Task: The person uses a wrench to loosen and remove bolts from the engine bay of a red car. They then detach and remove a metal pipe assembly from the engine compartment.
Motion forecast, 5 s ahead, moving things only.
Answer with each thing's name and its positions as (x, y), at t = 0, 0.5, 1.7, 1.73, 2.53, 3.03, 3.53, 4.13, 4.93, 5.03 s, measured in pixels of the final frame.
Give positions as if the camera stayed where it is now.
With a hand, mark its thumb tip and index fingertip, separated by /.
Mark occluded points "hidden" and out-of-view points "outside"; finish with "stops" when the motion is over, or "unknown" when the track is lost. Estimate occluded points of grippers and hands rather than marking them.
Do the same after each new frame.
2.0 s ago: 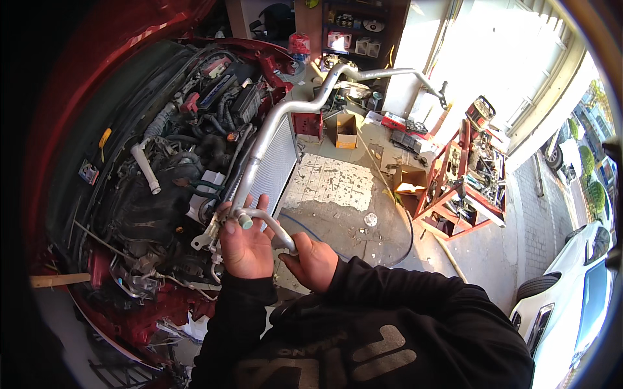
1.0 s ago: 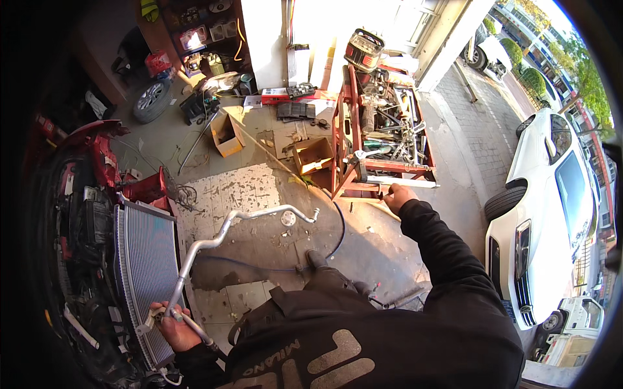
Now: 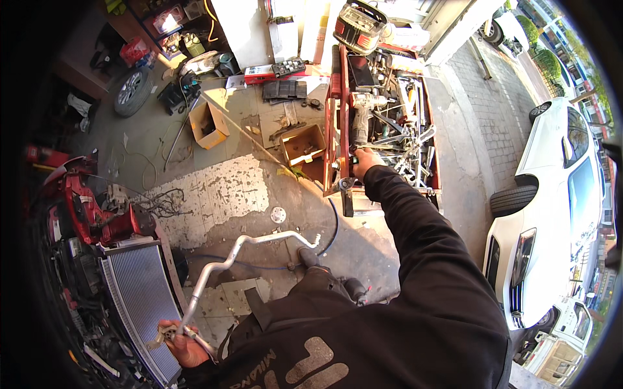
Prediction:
bent aluminum pipe assembly with bracket: (207, 269) (213, 269) outside outside outside outside outside outside outside outside
left hand: (179, 335)/(166, 321) (185, 335)/(172, 321) outside outside outside outside outside outside outside outside
right hand: (356, 165)/(357, 154) (378, 137)/(381, 129) (189, 324)/(180, 324) (189, 329)/(180, 329) (147, 358)/(142, 361) (94, 362)/(90, 366) (85, 364)/(82, 371) unknown

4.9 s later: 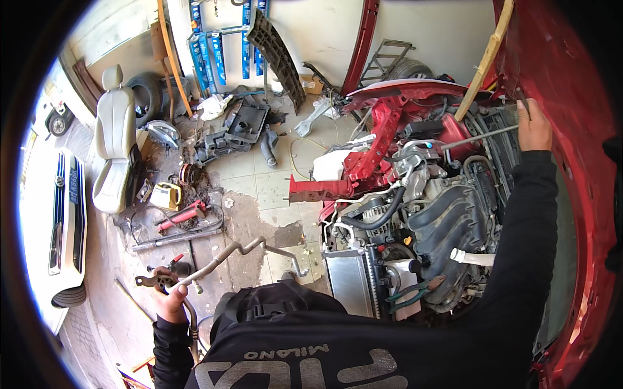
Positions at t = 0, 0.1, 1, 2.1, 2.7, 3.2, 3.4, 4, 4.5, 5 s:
bent aluminum pipe assembly with bracket: (214, 263) (207, 266) (158, 368) outside outside outside outside (118, 370) (100, 357) (110, 367)
metal T-handle socket wrench: (484, 135) (475, 126) (116, 343) outside stops
green-handled screwdriver: hidden hidden hidden hidden hidden outside outside (109, 339) (86, 332) (77, 327)
left hand: (181, 289)/(171, 274) (178, 288)/(169, 274) (162, 377)/(156, 374) outside outside outside outside (120, 376)/(119, 376) (94, 384)/(97, 352) unknown
right hand: (521, 101)/(525, 104) (519, 97)/(521, 99) (109, 329)/(111, 328) outside outside/(164, 387) outside outside (99, 331)/(95, 318) (88, 319)/(74, 321) (78, 313)/(67, 315)

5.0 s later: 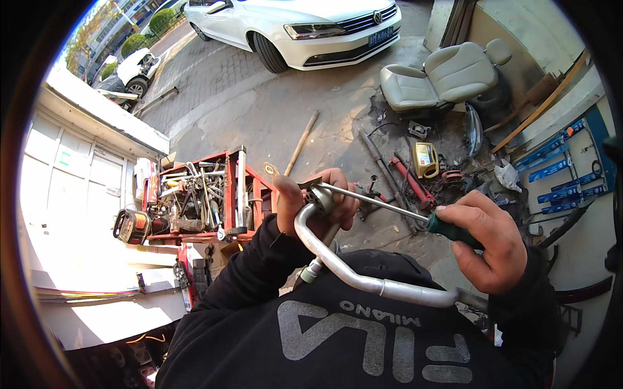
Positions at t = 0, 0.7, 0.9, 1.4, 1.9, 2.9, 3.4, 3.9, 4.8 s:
bent aluminum pipe assembly with bracket: (365, 283) (374, 306) (373, 313) (375, 316) (374, 315) (379, 322) (378, 322) (396, 278) (485, 282)
green-handled screwdriver: (417, 217) (403, 252) (402, 260) (402, 266) (402, 280) (410, 259) (421, 252) (475, 209) (479, 317)
left hand: (260, 177)/(335, 201) (346, 231)/(349, 240) (349, 244)/(348, 248) (353, 245)/(350, 249) (351, 248)/(347, 253) (357, 261)/(353, 263) (355, 257)/(351, 261) (374, 263)/(382, 228) (459, 284)/(475, 261)
right hand: (461, 245)/(446, 209) (437, 279)/(416, 253) (434, 285)/(414, 262) (433, 293)/(415, 265) (429, 306)/(412, 274) (464, 286)/(435, 258) (469, 272)/(437, 245) (493, 251)/(486, 213) (470, 338)/(468, 323)

